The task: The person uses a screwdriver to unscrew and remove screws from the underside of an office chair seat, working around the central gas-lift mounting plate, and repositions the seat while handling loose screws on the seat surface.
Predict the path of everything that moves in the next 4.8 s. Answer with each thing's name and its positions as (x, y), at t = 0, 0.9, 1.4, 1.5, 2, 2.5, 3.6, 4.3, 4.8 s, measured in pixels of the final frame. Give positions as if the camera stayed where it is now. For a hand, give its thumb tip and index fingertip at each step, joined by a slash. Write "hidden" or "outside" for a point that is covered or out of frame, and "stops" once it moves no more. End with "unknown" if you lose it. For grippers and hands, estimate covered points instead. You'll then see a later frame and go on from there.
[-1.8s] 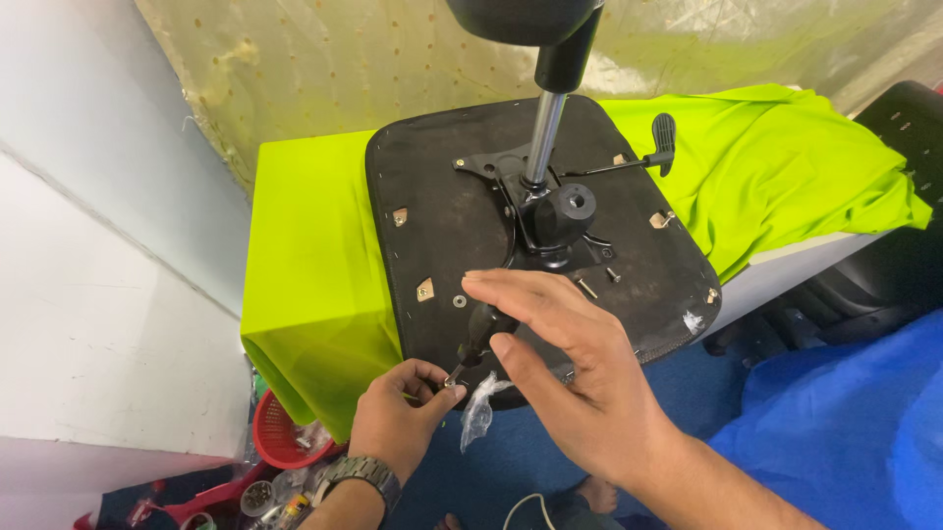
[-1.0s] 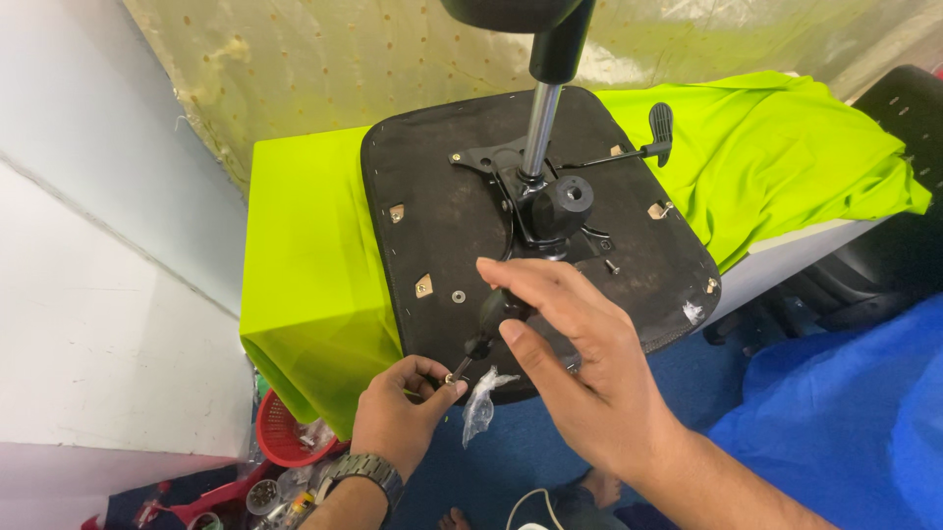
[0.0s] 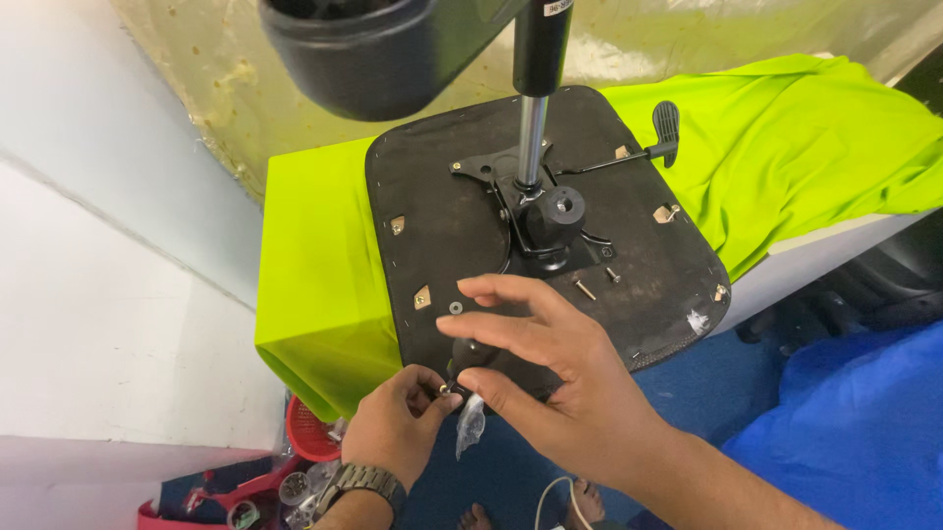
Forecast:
black-handled screwdriver: (469, 353) (476, 333) (470, 347) (469, 347) (479, 342) (477, 346) (488, 342) (474, 336) (515, 293)
long silver screw: (443, 390) (443, 384) (444, 383) (444, 385) (445, 387) (445, 390) (439, 387) (437, 389) (446, 360)
left hand: (458, 401)/(437, 402) (448, 399)/(430, 394) (453, 394)/(436, 390) (451, 396)/(435, 392) (452, 395)/(433, 389) (455, 396)/(438, 390) (454, 395)/(437, 389) (456, 398)/(447, 387) (469, 361)/(453, 366)
right hand: (483, 384)/(454, 329) (488, 368)/(462, 302) (473, 371)/(446, 323) (485, 362)/(453, 316) (496, 361)/(467, 305) (499, 355)/(472, 302) (501, 348)/(485, 295) (495, 355)/(469, 297) (544, 289)/(538, 228)

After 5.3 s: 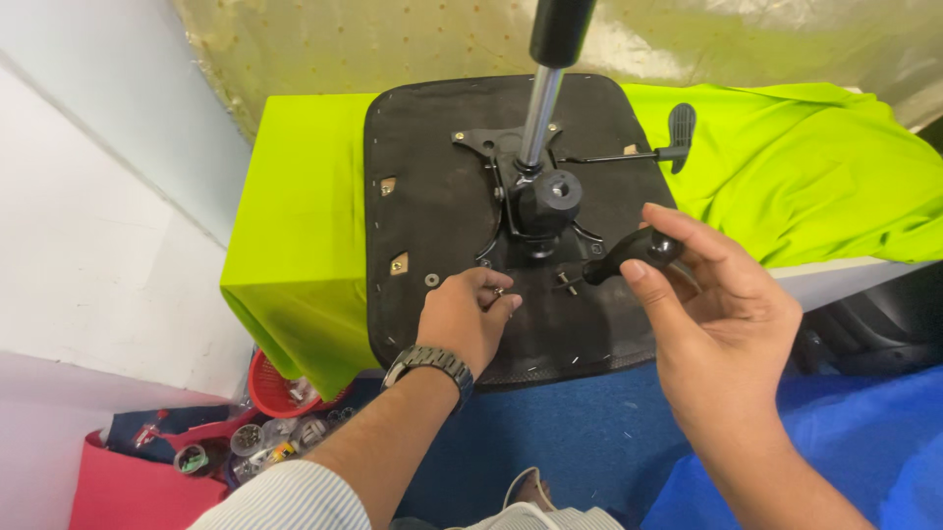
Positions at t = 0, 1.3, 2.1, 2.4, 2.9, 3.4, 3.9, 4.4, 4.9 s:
black-handled screwdriver: (616, 261) (686, 266) (825, 248) (834, 240) (809, 243) (808, 255) (810, 263) (795, 273) (819, 265)
long silver screw: (498, 291) hidden (517, 318) stops
silver screw: (711, 315) (711, 315) (711, 315) (711, 315) (711, 315) (700, 309) (698, 312) (692, 318) (701, 315)
left hand: (513, 301)/(507, 287) (567, 332)/(560, 307) (691, 331)/(655, 294) (690, 325)/(659, 296) (692, 335)/(673, 305) (687, 334)/(668, 308) (687, 340)/(670, 312) (684, 347)/(667, 318) (685, 340)/(674, 316)
right hand: (629, 271)/(651, 215) (709, 279)/(730, 228) (856, 248)/(857, 200) (865, 239)/(867, 191) (828, 238)/(839, 191) (815, 263)/(830, 207) (813, 272)/(817, 227) (811, 273)/(811, 226) (835, 262)/(826, 226)

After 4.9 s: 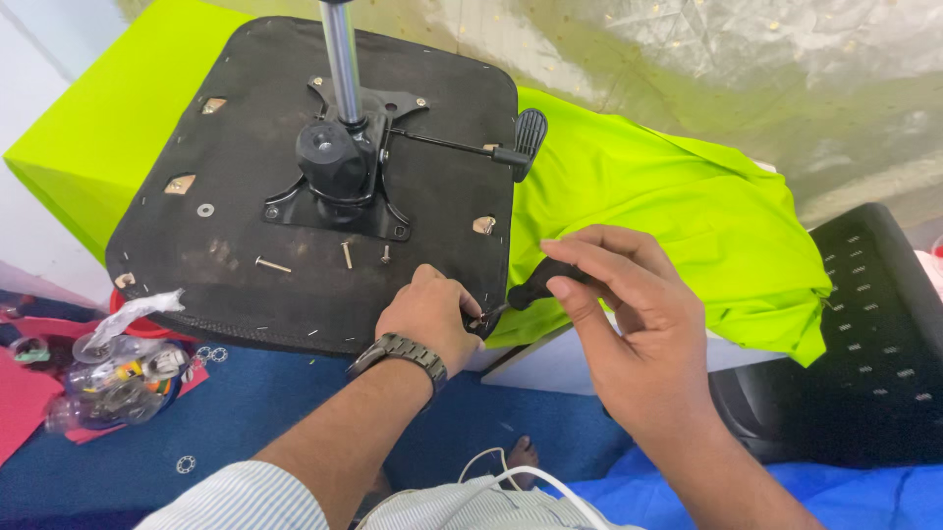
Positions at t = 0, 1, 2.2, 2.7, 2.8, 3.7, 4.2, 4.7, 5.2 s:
right hand: (554, 289)/(549, 245) (571, 282)/(559, 237) (565, 296)/(556, 244) (580, 288)/(567, 235) (579, 295)/(565, 248) (555, 298)/(548, 258) (567, 289)/(554, 244) (562, 298)/(556, 255) (565, 298)/(554, 249)

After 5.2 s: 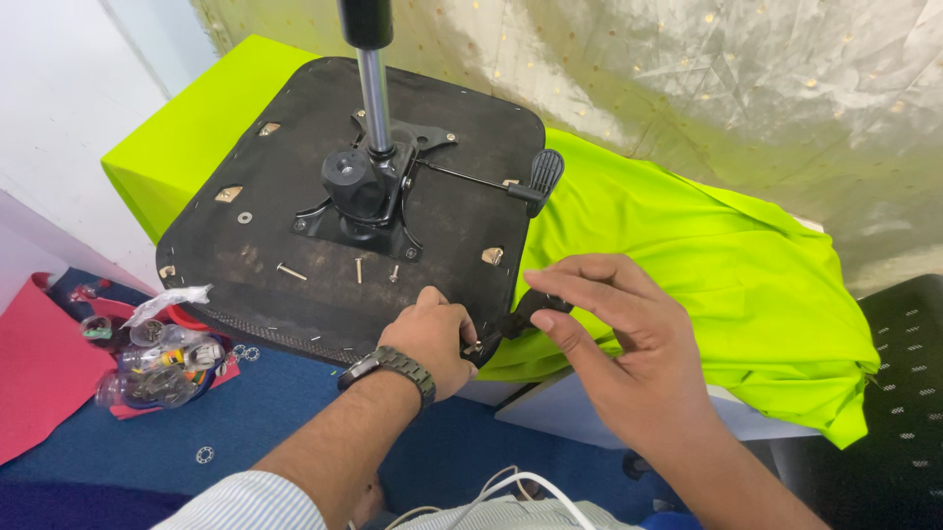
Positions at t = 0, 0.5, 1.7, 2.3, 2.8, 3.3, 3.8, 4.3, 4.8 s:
right hand: (542, 328)/(533, 277) (546, 314)/(538, 255) (544, 321)/(535, 269) (541, 340)/(536, 287) (534, 338)/(524, 290) (535, 334)/(524, 293) (550, 334)/(536, 295) (546, 338)/(539, 289) (555, 327)/(539, 283)

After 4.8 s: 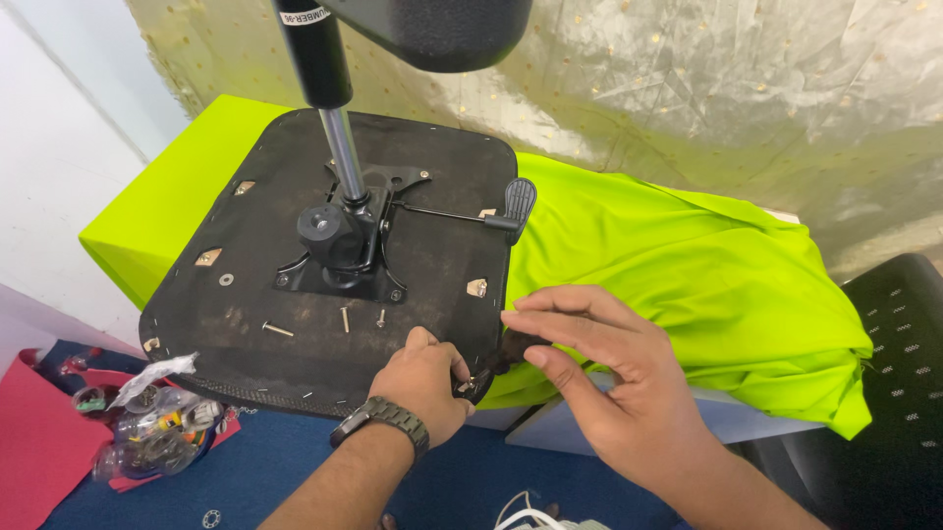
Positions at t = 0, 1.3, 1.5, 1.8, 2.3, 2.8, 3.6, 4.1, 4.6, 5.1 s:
right hand: (535, 362)/(514, 322) (540, 362)/(515, 324) (533, 371)/(510, 324) (539, 363)/(521, 314) (546, 366)/(521, 325) (543, 380)/(519, 342) (546, 353)/(529, 303) (547, 364)/(523, 325) (545, 371)/(521, 329) (526, 380)/(509, 333)

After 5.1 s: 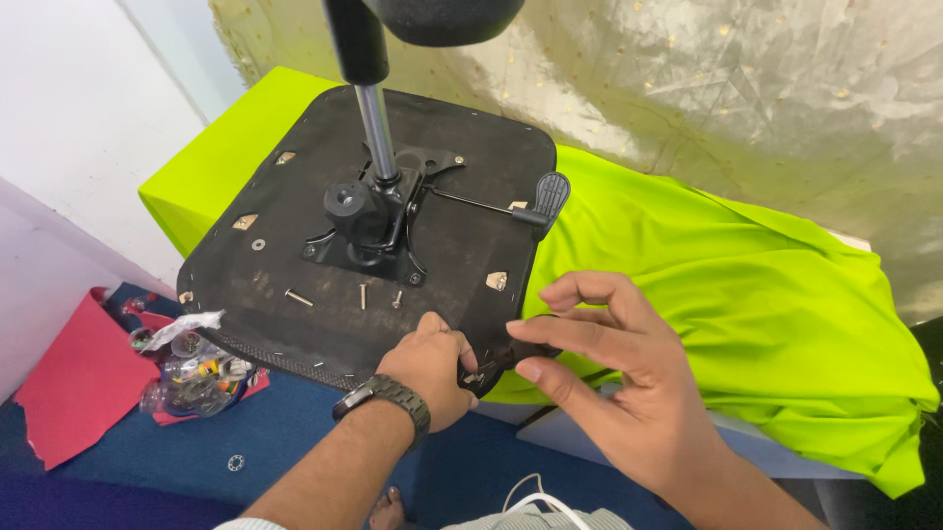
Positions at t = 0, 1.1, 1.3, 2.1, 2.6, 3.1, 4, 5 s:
black-handled screwdriver: (517, 350) (537, 347) (529, 355) (517, 350) (521, 334) (506, 336) (502, 348) (512, 323)
right hand: (529, 375)/(516, 325) (565, 371)/(561, 318) (546, 361)/(536, 317) (535, 362)/(527, 308) (551, 345)/(550, 280) (535, 355)/(521, 302) (503, 350)/(500, 305) (530, 333)/(509, 284)

